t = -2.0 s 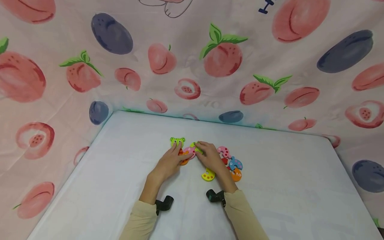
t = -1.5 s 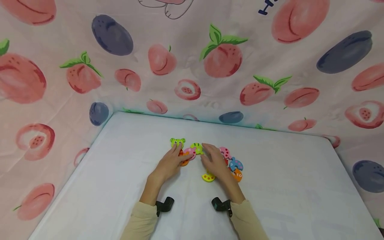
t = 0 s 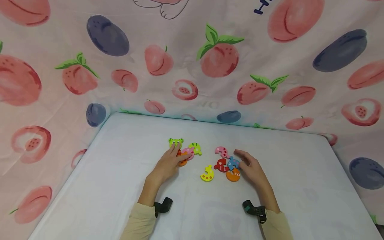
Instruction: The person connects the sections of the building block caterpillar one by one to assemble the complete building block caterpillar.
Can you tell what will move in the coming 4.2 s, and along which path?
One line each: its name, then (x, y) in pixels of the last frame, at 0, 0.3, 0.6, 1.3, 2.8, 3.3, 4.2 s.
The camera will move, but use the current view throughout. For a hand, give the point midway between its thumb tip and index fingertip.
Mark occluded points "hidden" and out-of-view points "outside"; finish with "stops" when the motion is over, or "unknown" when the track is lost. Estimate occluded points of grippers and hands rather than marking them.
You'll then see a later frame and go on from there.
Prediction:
blue caterpillar block: (233, 163) (233, 164) (233, 165) (233, 164) (233, 159) (230, 160) (225, 157)
right hand: (238, 156) (233, 160) (234, 163) (234, 164) (236, 159) (231, 160) (221, 155)

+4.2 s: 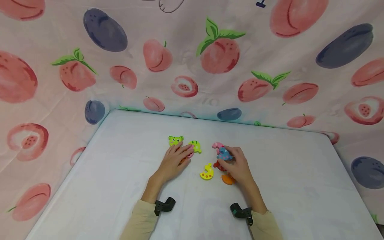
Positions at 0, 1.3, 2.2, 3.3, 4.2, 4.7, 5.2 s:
blue caterpillar block: (225, 155) (201, 153) stops
right hand: (222, 153) (200, 151) (201, 149) (211, 157) (206, 168) stops

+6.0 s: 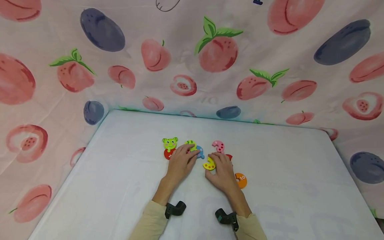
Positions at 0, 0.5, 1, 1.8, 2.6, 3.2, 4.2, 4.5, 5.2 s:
yellow caterpillar block: (210, 164) (208, 161) (206, 158) stops
red caterpillar block: (229, 158) (229, 158) (229, 158) (229, 158) (229, 158) (229, 158) (224, 157) stops
right hand: (208, 162) (207, 159) (205, 157) (203, 156) (203, 156) (205, 155) (224, 152) (221, 154) (218, 156)

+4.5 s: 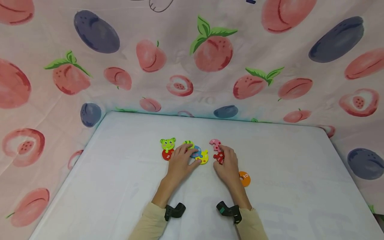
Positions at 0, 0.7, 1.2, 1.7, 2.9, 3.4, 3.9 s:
red caterpillar block: (220, 157) (218, 157) (216, 154) (215, 153) (212, 154) stops
left hand: (200, 156) (202, 157) (205, 158) (205, 161) stops
right hand: (219, 153) (216, 155) (215, 153) (216, 153) (214, 154) (211, 154) (210, 154)

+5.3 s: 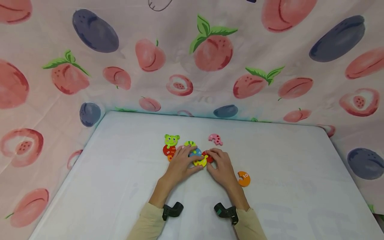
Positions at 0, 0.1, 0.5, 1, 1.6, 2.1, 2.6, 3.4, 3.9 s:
pink dotted caterpillar block: (215, 139) (215, 139) (215, 139) (215, 139) (215, 138) (220, 143) (221, 149) (216, 148) (215, 148)
right hand: (208, 157) (208, 157) (209, 156) (212, 155) (216, 152) (219, 151) (223, 153) (215, 150) (216, 150)

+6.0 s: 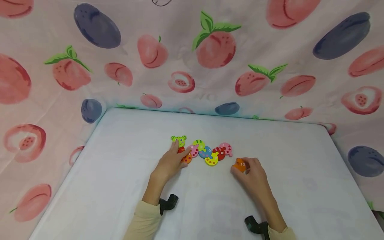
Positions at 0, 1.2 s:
orange number 10 block: (241, 165) (233, 156)
right hand: (237, 164) (231, 155)

